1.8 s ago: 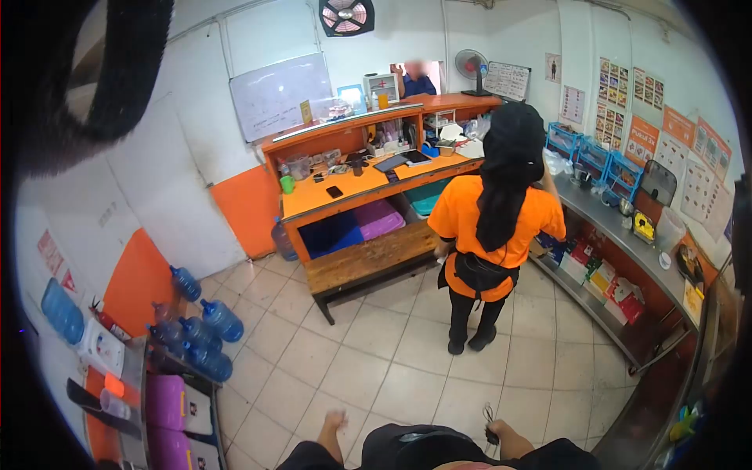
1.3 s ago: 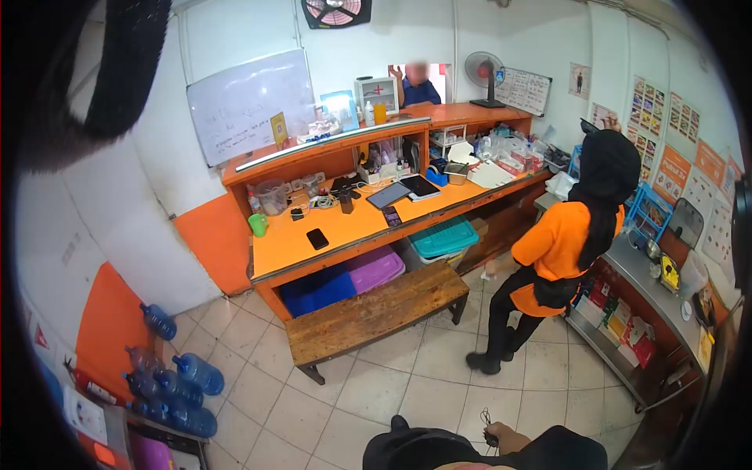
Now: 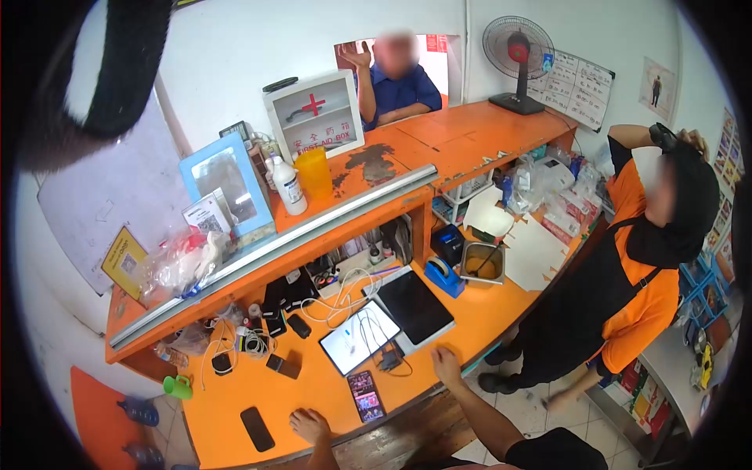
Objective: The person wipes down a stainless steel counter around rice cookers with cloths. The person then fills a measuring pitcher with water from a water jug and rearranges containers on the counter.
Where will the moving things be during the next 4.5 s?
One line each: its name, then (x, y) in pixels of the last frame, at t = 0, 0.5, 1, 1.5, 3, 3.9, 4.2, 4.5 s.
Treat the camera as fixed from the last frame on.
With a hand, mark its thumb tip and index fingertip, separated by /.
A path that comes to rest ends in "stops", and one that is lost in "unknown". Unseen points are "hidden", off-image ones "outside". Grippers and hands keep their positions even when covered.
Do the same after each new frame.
left hand: (310, 411)/(298, 413) (308, 411)/(297, 412) (314, 409)/(302, 407) (311, 411)/(300, 410) outside unknown
right hand: (430, 351)/(433, 352) (435, 360)/(438, 359) (436, 359)/(440, 357) (438, 357)/(440, 356) outside unknown

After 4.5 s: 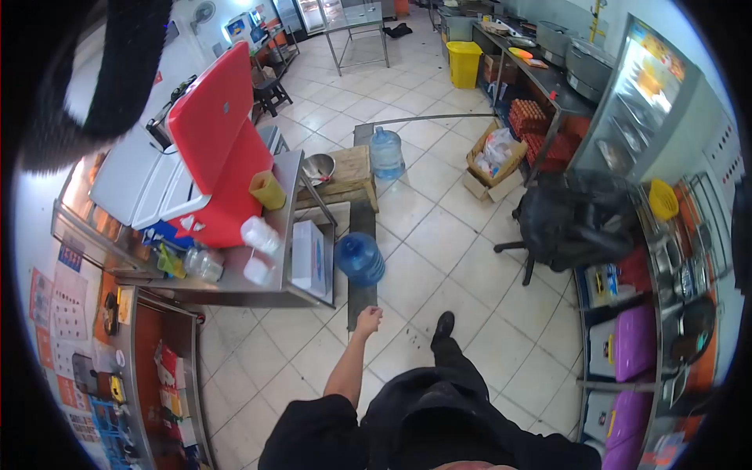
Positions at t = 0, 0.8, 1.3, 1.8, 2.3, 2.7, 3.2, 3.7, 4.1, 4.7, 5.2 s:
dark cleaning cloth: hidden hidden hidden (222, 84) (222, 84) (222, 84) (222, 84) (221, 86) (222, 85) (212, 103) (250, 71)
left hand: (380, 313)/(379, 314) (383, 194)/(383, 199) (371, 120)/(373, 125) (370, 100)/(370, 104) (301, 96)/(302, 101) (292, 109)/(296, 111) (209, 101)/(210, 103) (174, 88)/(171, 88) (175, 89)/(174, 90) stops
right hand: (499, 423)/(497, 426) (460, 143)/(461, 148) (465, 102)/(465, 104) (385, 48)/(387, 51) (373, 66)/(375, 67) (284, 78)/(285, 80) (236, 82)/(238, 83) (218, 82)/(216, 81) (220, 81)/(220, 80) (212, 96)/(209, 97) (243, 72)/(246, 72)

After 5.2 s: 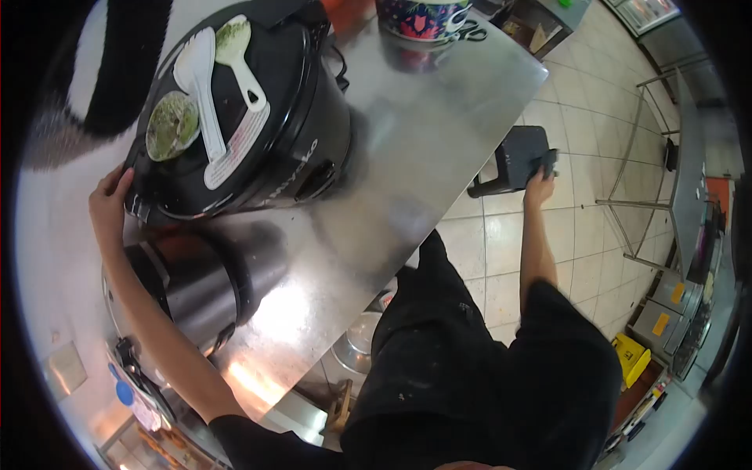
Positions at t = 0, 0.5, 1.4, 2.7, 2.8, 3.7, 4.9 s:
dark cleaning cloth: (546, 163) (405, 147) (519, 49) (314, 234) (299, 216) (394, 173) (355, 176)
black rice cooker: (241, 117) (244, 127) (253, 136) (331, 113) (337, 112) (394, 74) (368, 63)
thin orange stick: hidden hidden hidden hidden hidden (285, 178) (284, 146)
left hand: (128, 171)/(122, 165) (125, 179)/(122, 173) (132, 197)/(126, 194) (414, 209)/(388, 174) (446, 206)/(421, 167) (598, 103)/(533, 58) (311, 153)/(313, 145)
right hand: (534, 167)/(541, 166) (406, 170)/(397, 154) (514, 43)/(512, 33) (325, 264)/(302, 258) (316, 254)/(290, 249) (390, 196)/(367, 184) (338, 174)/(343, 149)

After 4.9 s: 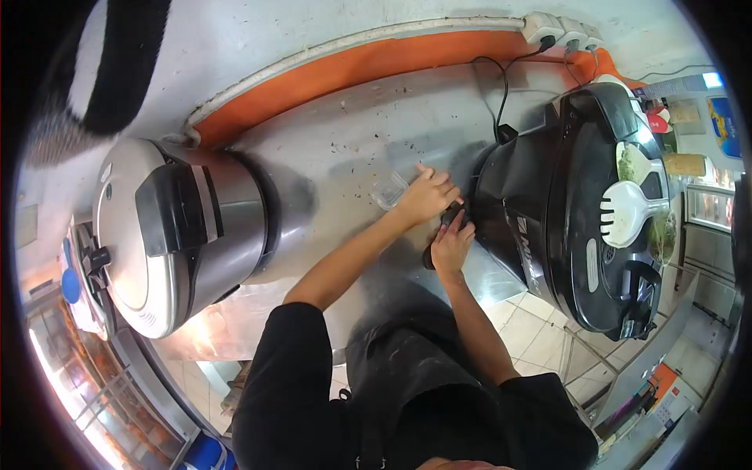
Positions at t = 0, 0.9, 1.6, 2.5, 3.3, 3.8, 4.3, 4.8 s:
dark cleaning cloth: (447, 229) (452, 104) (359, 103) (268, 132) (292, 161) (325, 175) (345, 154) (398, 133)
small clear plastic cup: (390, 190) (381, 204) (292, 280) (274, 310) (273, 322) (275, 312) (261, 293) (263, 288)
thin orange stick: (421, 168) (341, 240) hidden hidden hidden hidden hidden hidden
left hand: (444, 201)/(450, 194) (383, 224)/(362, 201) (304, 285)/(270, 279) (287, 311)/(256, 315) (287, 322)/(257, 328) (288, 315)/(258, 320) (276, 296)/(246, 296) (263, 315)/(246, 322)
right hand: (443, 227)/(463, 210) (449, 113)/(460, 100) (372, 103)/(362, 89) (280, 131)/(263, 124) (309, 155)/(290, 161) (331, 180)/(316, 188) (351, 160)/(334, 155) (401, 139)/(394, 125)

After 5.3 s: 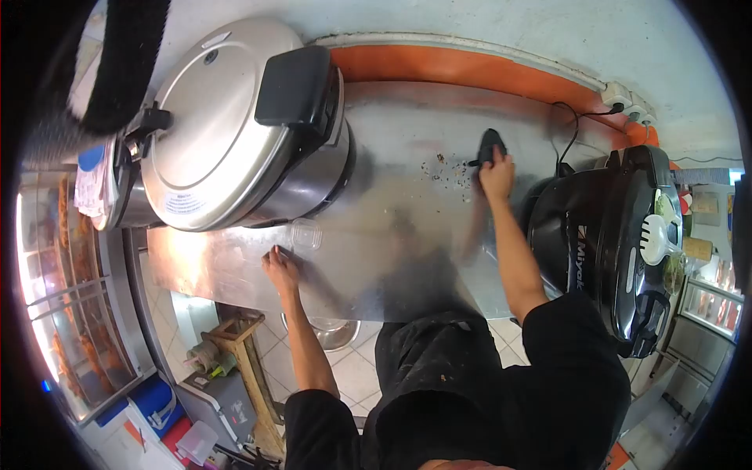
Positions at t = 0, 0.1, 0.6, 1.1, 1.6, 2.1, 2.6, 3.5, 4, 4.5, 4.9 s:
dark cleaning cloth: (490, 150) (461, 160) (462, 197) (461, 154) (421, 162) (386, 165) (380, 173) (412, 167) (381, 228) (379, 283) (423, 236)
small clear plastic cup: (307, 235) (307, 235) (304, 239) (310, 253) (330, 254) (330, 254) (330, 253) (355, 364) (360, 331) (379, 320) (396, 319)
left hand: (280, 256)/(273, 245) (281, 253)/(274, 244) (317, 242)/(283, 231) (323, 261)/(293, 248) (287, 246)/(273, 233) (284, 244)/(277, 236) (323, 263)/(311, 263) (349, 362)/(345, 359) (357, 337)/(351, 332) (376, 328)/(368, 320) (392, 331)/(385, 321)
right hand: (488, 163)/(496, 146) (464, 172)/(469, 153) (448, 213)/(472, 196) (456, 153)/(468, 136) (424, 162)/(416, 143) (392, 166)/(376, 156) (363, 186)/(349, 183) (407, 168)/(397, 156) (382, 228)/(368, 223) (383, 279)/(369, 281) (423, 232)/(410, 224)

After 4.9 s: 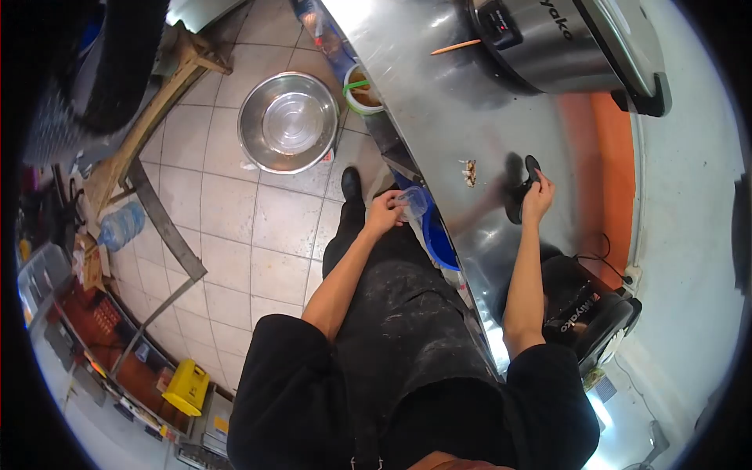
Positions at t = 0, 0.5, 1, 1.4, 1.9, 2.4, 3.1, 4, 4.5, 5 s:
dark cleaning cloth: (529, 184) (475, 154) (457, 183) (449, 201) (442, 209) (433, 211) (433, 217) (540, 132) (489, 108) (422, 119)
small clear plastic cup: (412, 202) (428, 209) (430, 210) (431, 213) (431, 213) (429, 213) (422, 218) (424, 211) (388, 175) (392, 142)
left hand: (403, 208)/(404, 193) (424, 207)/(429, 198) (416, 203)/(430, 197) (413, 207)/(431, 199) (410, 210)/(421, 199) (411, 208)/(425, 199) (414, 207)/(427, 201) (411, 200)/(426, 195) (369, 169)/(384, 160) (371, 131)/(389, 123)
right hand: (534, 183)/(533, 169) (488, 161)/(477, 147) (465, 185)/(452, 177) (453, 200)/(442, 193) (442, 211)/(434, 204) (447, 215)/(437, 206) (444, 227)/(441, 212) (541, 128)/(548, 120) (491, 111)/(489, 95) (425, 130)/(420, 113)

